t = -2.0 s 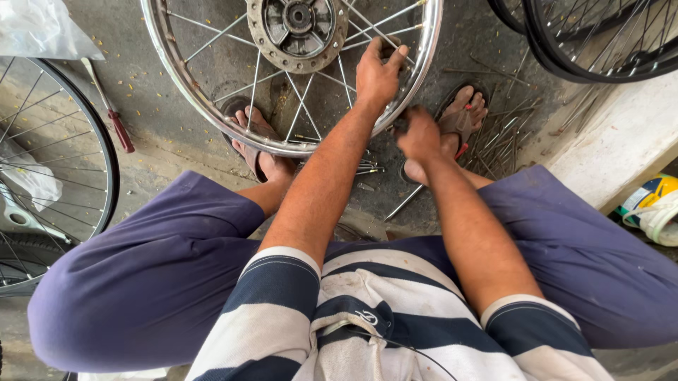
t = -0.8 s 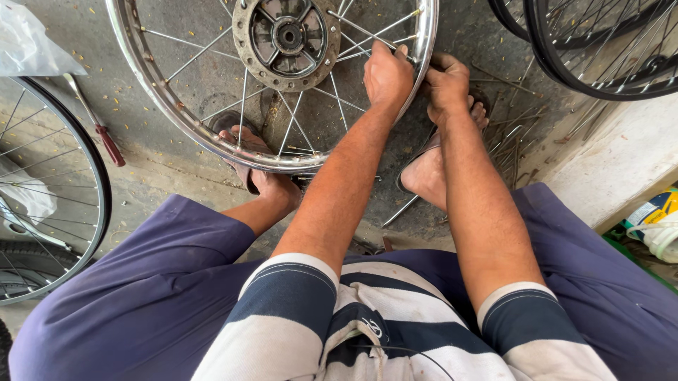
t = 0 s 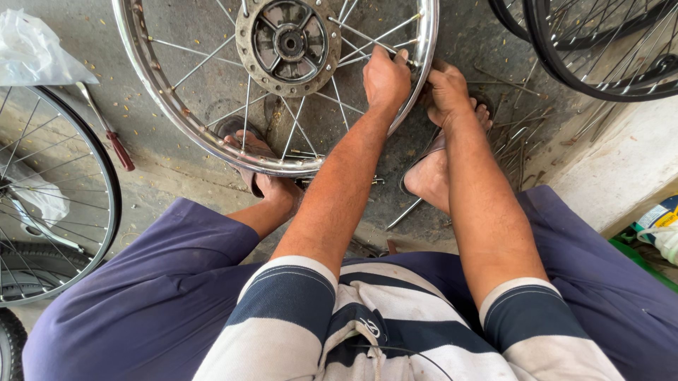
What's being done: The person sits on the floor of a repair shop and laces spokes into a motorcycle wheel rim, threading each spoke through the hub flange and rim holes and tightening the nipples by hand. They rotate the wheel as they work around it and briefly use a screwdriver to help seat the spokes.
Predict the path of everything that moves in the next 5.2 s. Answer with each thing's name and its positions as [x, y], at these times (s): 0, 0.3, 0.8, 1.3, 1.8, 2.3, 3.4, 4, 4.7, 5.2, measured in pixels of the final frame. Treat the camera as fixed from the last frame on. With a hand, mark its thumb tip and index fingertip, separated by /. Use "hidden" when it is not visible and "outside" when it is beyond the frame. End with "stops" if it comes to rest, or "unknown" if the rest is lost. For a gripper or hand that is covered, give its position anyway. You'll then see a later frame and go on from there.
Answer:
steel spoke: [369, 39] [368, 39] [351, 31] stops
left hand: [403, 52]/[392, 58] [403, 50]/[392, 57] [399, 60]/[409, 51] [400, 56]/[410, 52] [407, 61]/[402, 59] [389, 61]/[398, 62] [402, 62]/[401, 59] [407, 63]/[406, 59] [400, 67]/[400, 65] [405, 60]/[407, 54]
right hand: [418, 68]/[415, 58] [418, 65]/[412, 58] [421, 63]/[416, 56] [414, 66]/[414, 62] [413, 64]/[413, 61] [421, 71]/[422, 59] [424, 72]/[425, 65] stops

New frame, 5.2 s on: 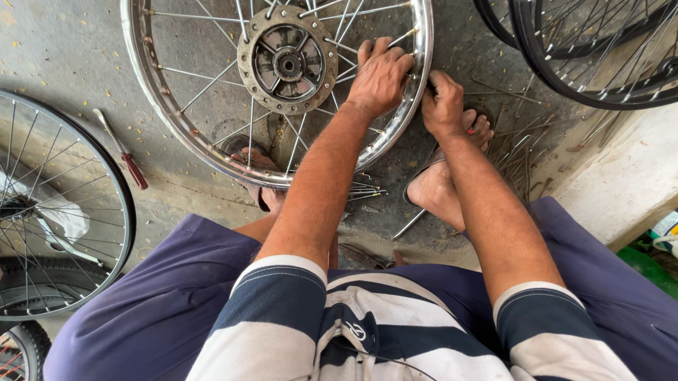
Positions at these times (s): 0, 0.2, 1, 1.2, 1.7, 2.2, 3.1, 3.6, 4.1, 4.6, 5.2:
chrome spoked motorcycle wheel: [283, 59] [282, 59] [283, 58] [283, 58] [283, 59] [283, 59] [280, 49] [271, 55] [274, 54] [264, 57] [266, 57]
left hand: [406, 72]/[408, 66] [409, 70]/[406, 68] [409, 73]/[408, 66] [408, 74]/[404, 73] [402, 77]/[405, 74] [409, 69]/[408, 66] [395, 70]/[397, 71] [385, 88]/[385, 89] [393, 97]/[390, 90] [391, 94]/[385, 86] [395, 97]/[383, 89]
right hand: [425, 84]/[426, 79] [424, 81]/[428, 79] [424, 85]/[426, 79] [425, 83]/[424, 80] [427, 85]/[429, 81] [424, 82]/[427, 79] [417, 79]/[422, 64] [403, 105]/[406, 92] [405, 101]/[407, 89] [398, 102]/[398, 93] [402, 107]/[405, 94]

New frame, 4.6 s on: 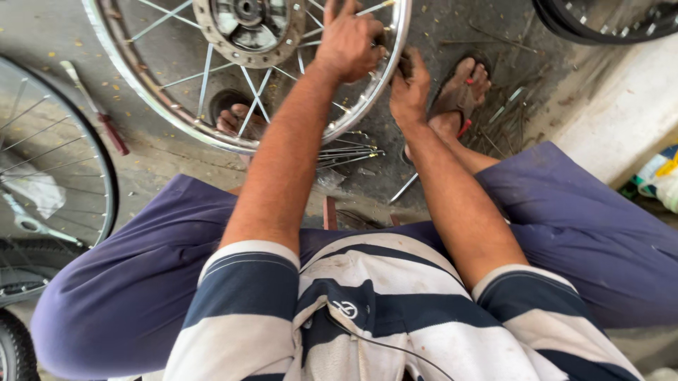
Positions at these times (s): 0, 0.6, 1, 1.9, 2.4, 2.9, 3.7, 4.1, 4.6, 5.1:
chrome spoked motorcycle wheel: [249, 13] [249, 11] [249, 9] [250, 10] [254, 6] [266, 4] [260, 5] [259, 9] [260, 41] [260, 41]
left hand: [384, 52]/[377, 45] [388, 55]/[376, 47] [385, 56]/[379, 52] [389, 50]/[378, 51] [391, 50]/[385, 46] [400, 45]/[394, 40] [393, 41]/[387, 42] [390, 39]/[387, 33] [338, 45]/[327, 36] [397, 124]/[378, 112]
right hand: [391, 62]/[390, 52] [395, 66]/[398, 52] [392, 63]/[396, 57] [397, 66]/[399, 55] [398, 61]/[400, 60] [404, 54]/[406, 47] [395, 57]/[400, 49] [391, 64]/[396, 48] [342, 117]/[339, 113] [412, 121]/[401, 112]

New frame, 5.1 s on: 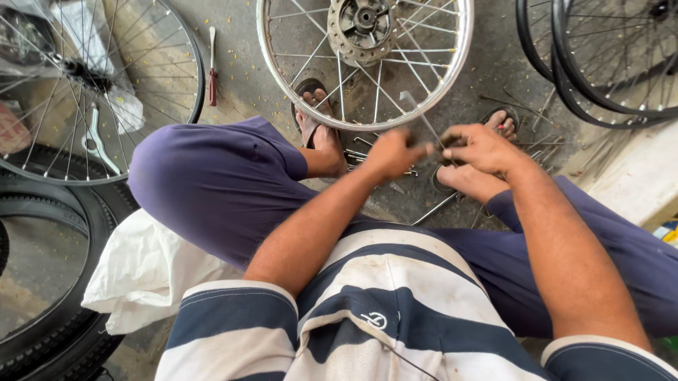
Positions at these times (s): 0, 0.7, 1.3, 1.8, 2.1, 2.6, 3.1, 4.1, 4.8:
chrome spoked motorcycle wheel: [364, 21] [364, 21] [364, 21] [364, 21] [364, 21] [363, 39] outside [381, 53] [377, 56]
steel spoke: [426, 122] [379, 105] [332, 31] [342, 39] hidden hidden hidden hidden hidden
left hand: [432, 152]/[416, 144] [381, 94]/[382, 86] [344, 31]/[331, 31] [348, 36]/[340, 26] [356, 56]/[339, 35] [380, 130]/[377, 132] [413, 124]/[411, 117] [414, 157]/[411, 143] [415, 140]/[403, 132]
right hand: [443, 158]/[434, 149] [392, 141]/[395, 136] [393, 147]/[396, 140] [390, 148]/[393, 142] [388, 147]/[392, 143] [425, 138]/[426, 132] [387, 111]/[392, 103] [441, 137]/[436, 130] [407, 155]/[406, 153]

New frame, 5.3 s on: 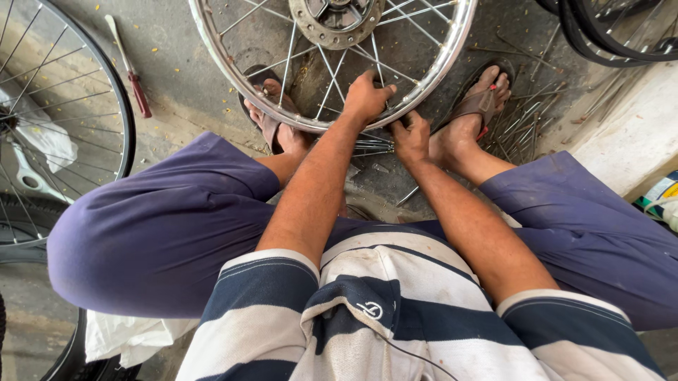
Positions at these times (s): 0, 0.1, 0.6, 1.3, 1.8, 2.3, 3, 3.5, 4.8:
chrome spoked motorcycle wheel: [335, 11] [335, 11] outside outside [335, 4] stops

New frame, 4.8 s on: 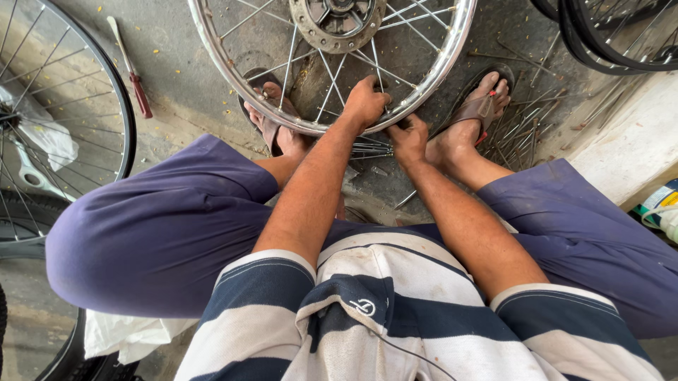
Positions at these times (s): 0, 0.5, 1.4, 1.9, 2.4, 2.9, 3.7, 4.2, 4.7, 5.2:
chrome spoked motorcycle wheel: [336, 11] [335, 14] [339, 22] [346, 6] [356, 22] [352, 19] [350, 21] [349, 19] [351, 22] [350, 56]
steel spoke: hidden hidden hidden hidden hidden hidden [384, 80] [383, 78] [399, 60] hidden
left hand: [389, 97]/[385, 84] [390, 94]/[385, 84] [390, 94]/[383, 82] [397, 115]/[387, 108] [396, 130]/[386, 117] [401, 107]/[393, 98] [393, 89]/[382, 80] [397, 93]/[376, 66] [394, 97]/[390, 102] [398, 114]/[390, 114]
right hand: [384, 123]/[387, 116] [423, 109]/[425, 106] [420, 102]/[422, 87] [418, 64]/[424, 61] [344, 19]/[355, 10] [419, 56]/[425, 57] [395, 71]/[397, 70] [393, 79]/[394, 76] [410, 51]/[414, 43] [421, 47]/[428, 29]

